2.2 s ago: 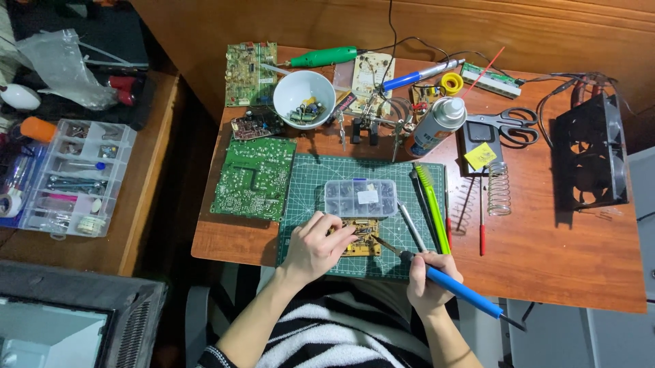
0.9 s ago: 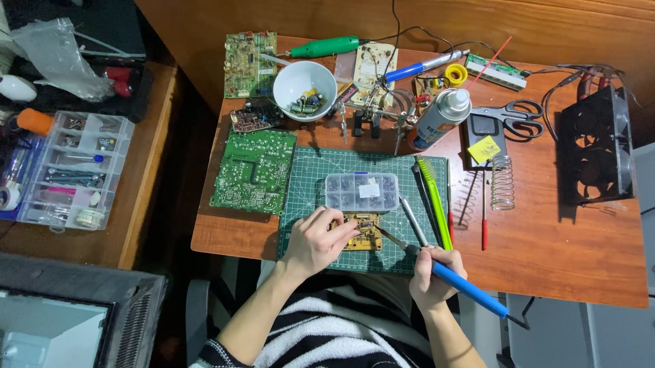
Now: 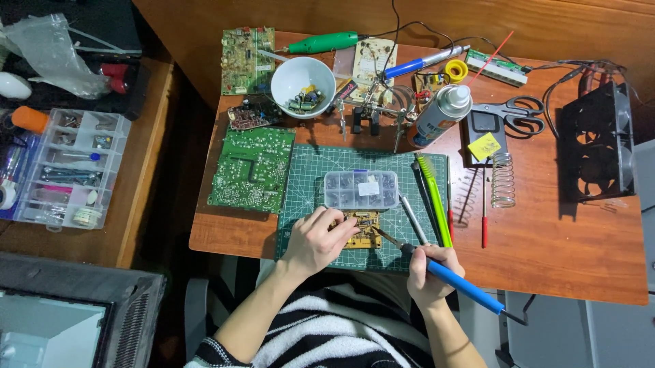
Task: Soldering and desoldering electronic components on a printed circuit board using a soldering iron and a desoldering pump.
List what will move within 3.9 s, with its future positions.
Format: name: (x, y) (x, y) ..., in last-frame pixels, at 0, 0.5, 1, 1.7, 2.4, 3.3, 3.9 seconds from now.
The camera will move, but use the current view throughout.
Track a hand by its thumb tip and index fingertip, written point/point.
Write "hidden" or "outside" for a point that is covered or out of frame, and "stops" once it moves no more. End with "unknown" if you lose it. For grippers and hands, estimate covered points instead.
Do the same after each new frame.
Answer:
black tweezers: (334, 225) (332, 224) (332, 223) (337, 212) (340, 209) (343, 214) (343, 214)
left hand: (357, 227)/(352, 220) (356, 226)/(352, 220) (355, 226)/(353, 219) (329, 216)/(349, 211) (368, 245)/(352, 208) stops

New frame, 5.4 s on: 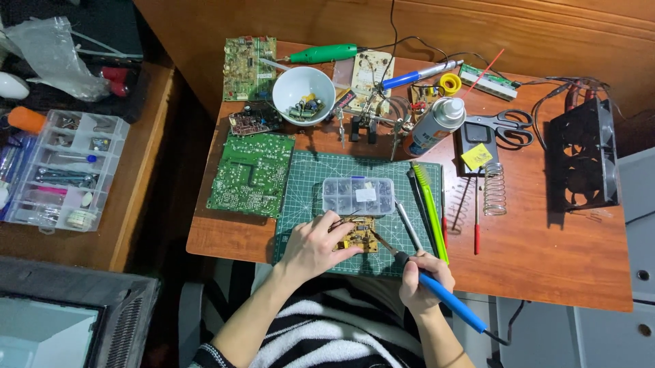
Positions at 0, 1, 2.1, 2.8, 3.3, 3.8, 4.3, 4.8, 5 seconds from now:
blue-handled soldering iron: (427, 281) (427, 275) (450, 275) (421, 278) (416, 279) (419, 278) stops
left hand: (362, 250)/(350, 224) (362, 248)/(350, 226) (357, 239)/(347, 225) stops
right hand: (412, 264)/(412, 263) (411, 258)/(414, 260) (440, 253)/(439, 259) (407, 261)/(407, 262) (401, 261)/(403, 263) (403, 260)/(404, 261) stops

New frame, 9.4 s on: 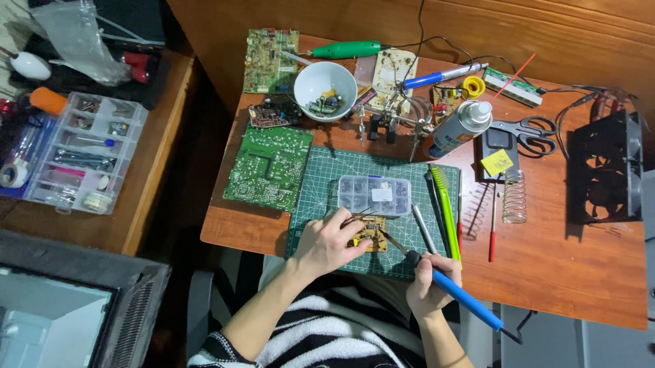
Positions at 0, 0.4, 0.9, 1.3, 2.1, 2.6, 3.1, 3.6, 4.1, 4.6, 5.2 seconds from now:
right hand: (428, 262)/(429, 262) (425, 260)/(427, 261) (433, 259)/(427, 254) (425, 259)/(429, 254) (419, 264)/(423, 256) (415, 265)/(422, 258) (412, 265)/(418, 258) (410, 265)/(417, 256) (409, 267)/(416, 260) (415, 266)/(423, 260) (417, 263)/(423, 258)

